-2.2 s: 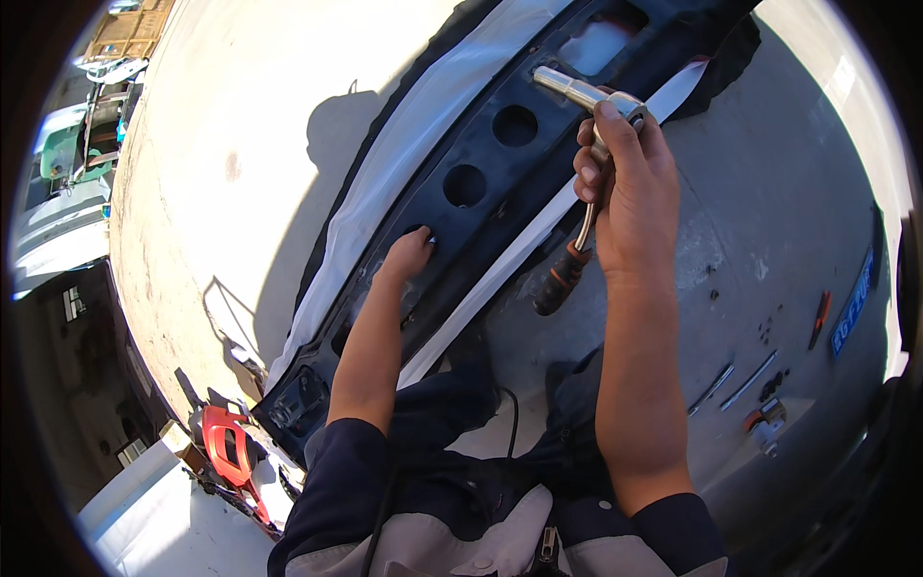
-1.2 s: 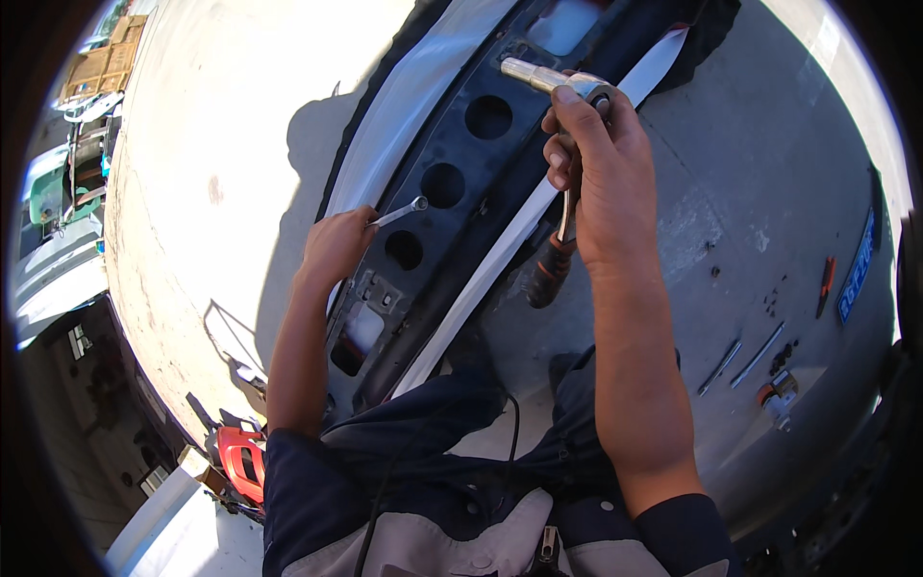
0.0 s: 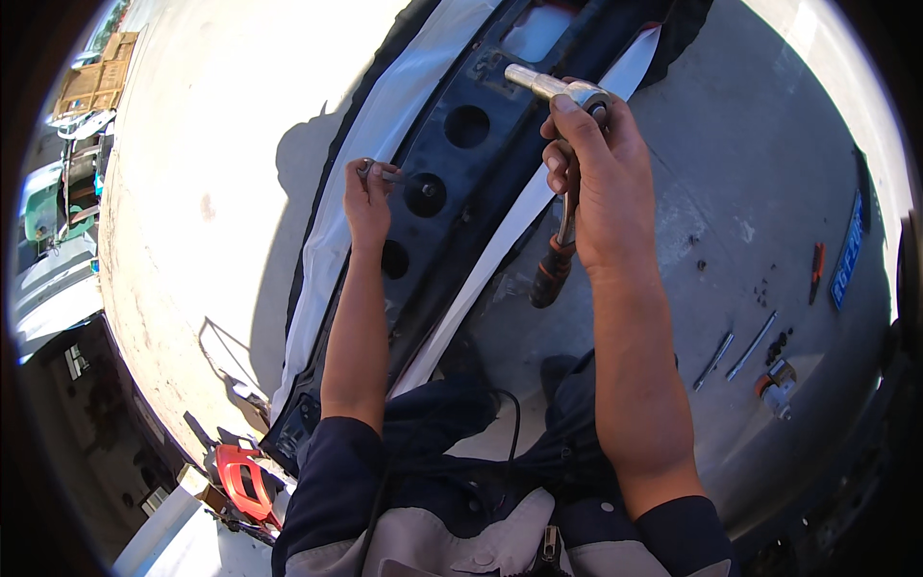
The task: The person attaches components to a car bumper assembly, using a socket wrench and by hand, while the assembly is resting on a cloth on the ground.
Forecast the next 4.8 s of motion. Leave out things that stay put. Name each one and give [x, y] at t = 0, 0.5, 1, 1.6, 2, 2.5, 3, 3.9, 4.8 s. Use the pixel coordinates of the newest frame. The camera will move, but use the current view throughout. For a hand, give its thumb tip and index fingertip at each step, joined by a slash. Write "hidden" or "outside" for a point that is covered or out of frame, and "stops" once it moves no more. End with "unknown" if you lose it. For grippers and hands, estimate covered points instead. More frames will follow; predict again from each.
ratchet socket wrench with black and orange handle: [571, 198] [545, 185] [525, 182] [525, 181] [536, 211] [587, 283] [576, 300] stops
silver combination wrench: [397, 179] [361, 268] [399, 254] [417, 225] [429, 206] [433, 213] [414, 248] hidden [435, 268]
left hand: [375, 164]/[377, 164] [324, 270]/[331, 271] [378, 264]/[383, 261] [406, 263]/[403, 262] [416, 250]/[418, 261] [415, 249]/[419, 261] [416, 247]/[416, 261] [414, 266]/[418, 266] [446, 213]/[456, 199]
right hand: [562, 98]/[565, 97] [550, 92]/[549, 95] [528, 94]/[533, 97] [534, 98]/[534, 100] [534, 218]/[543, 213] [572, 241]/[575, 232] [453, 198]/[450, 198] [445, 204]/[459, 202] [460, 213]/[458, 206]

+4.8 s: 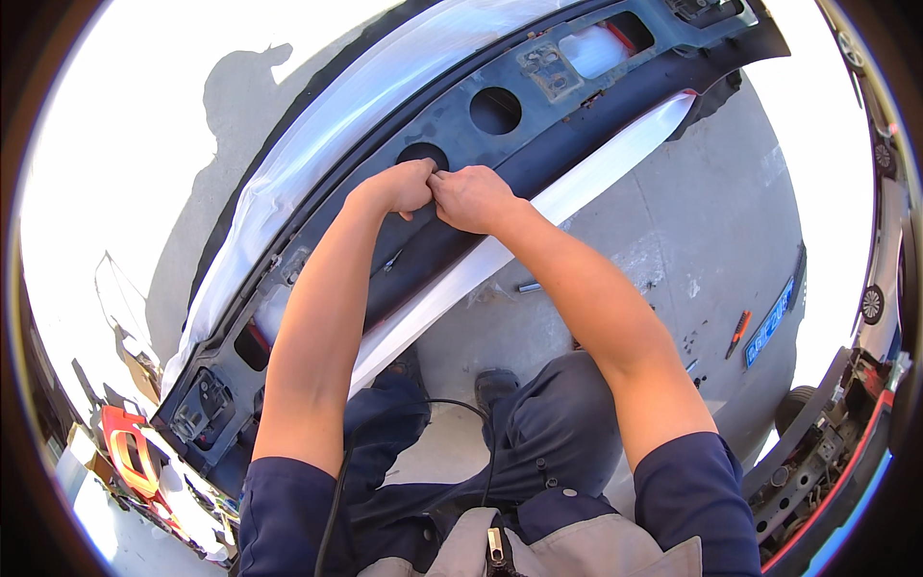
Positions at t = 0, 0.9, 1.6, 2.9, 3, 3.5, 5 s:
ratchet socket wrench with black and orange handle: [574, 332] [571, 311] [538, 278] [497, 317] [494, 319] [473, 312] [531, 263]
left hand: [423, 192]/[434, 180] [433, 212]/[422, 189] [445, 218]/[428, 187] [443, 212]/[426, 192] [443, 212]/[426, 193] [440, 211]/[426, 199] [447, 254]/[422, 235]
right hand: [442, 198]/[439, 188] [562, 309]/[571, 301] [514, 229]/[524, 196] [490, 275]/[490, 262] [487, 277]/[483, 266] [469, 288]/[466, 265] [503, 217]/[495, 183]

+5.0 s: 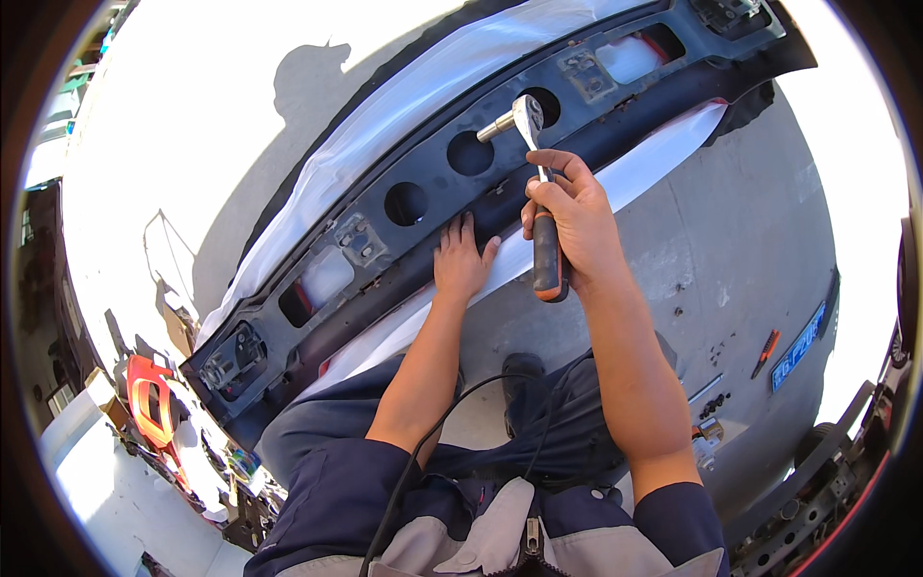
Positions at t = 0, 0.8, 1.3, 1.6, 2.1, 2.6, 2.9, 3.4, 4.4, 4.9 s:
ratchet socket wrench with black and orange handle: [544, 195] [642, 220] [663, 235] [663, 236] [567, 215] [506, 184] [510, 174] [515, 158] [458, 143] [494, 134]
silver combination wrench: hidden hidden hidden hidden [477, 128] [395, 135] [383, 191] stops
left hand: [491, 236]/[469, 218] [472, 169]/[475, 174] [470, 170]/[465, 177] [471, 164]/[466, 169] [475, 135]/[470, 132] [427, 128]/[432, 130] [483, 165]/[481, 142] [489, 157]/[474, 138] [471, 147]/[463, 136] [482, 153]/[468, 134]
right hand: [535, 184]/[531, 159] [642, 213]/[637, 183] [663, 226]/[658, 199] [662, 229]/[655, 202] [574, 215]/[555, 184] [506, 181]/[489, 165] [494, 154]/[476, 156] [508, 145]/[484, 153] [435, 109]/[442, 143] [481, 102]/[465, 125]

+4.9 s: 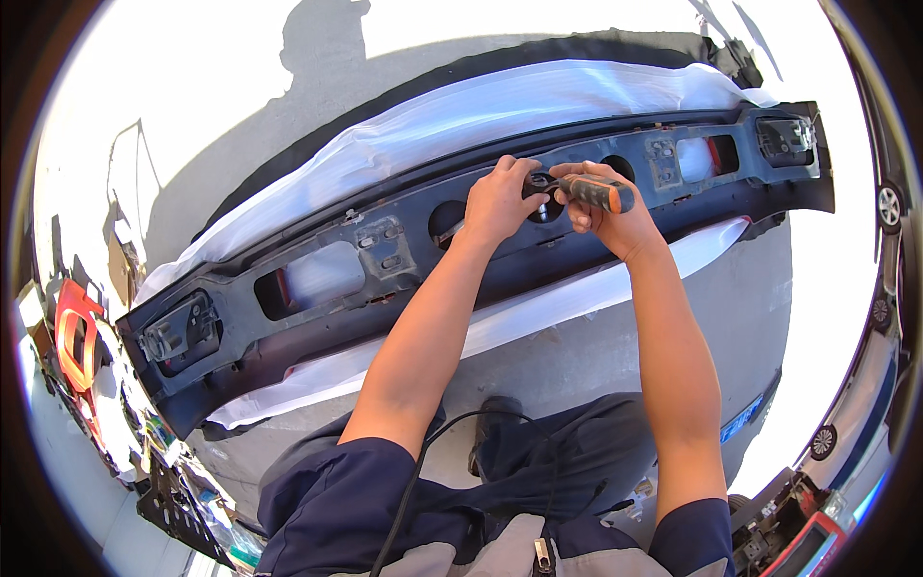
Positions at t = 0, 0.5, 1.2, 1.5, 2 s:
ratchet socket wrench with black and orange handle: [574, 189] [551, 182] [540, 152] [506, 166] [505, 161]
silver combination wrench: [456, 228] [456, 228] [529, 223] [615, 284] [561, 290]
left hand: [544, 198]/[534, 171] [548, 186]/[544, 180] [552, 170]/[528, 164] [534, 176]/[529, 179] [531, 174]/[525, 175]
right hand: [590, 160]/[557, 173] [577, 203]/[551, 208] [497, 204]/[477, 212] [591, 247]/[569, 263] [529, 270]/[521, 279]

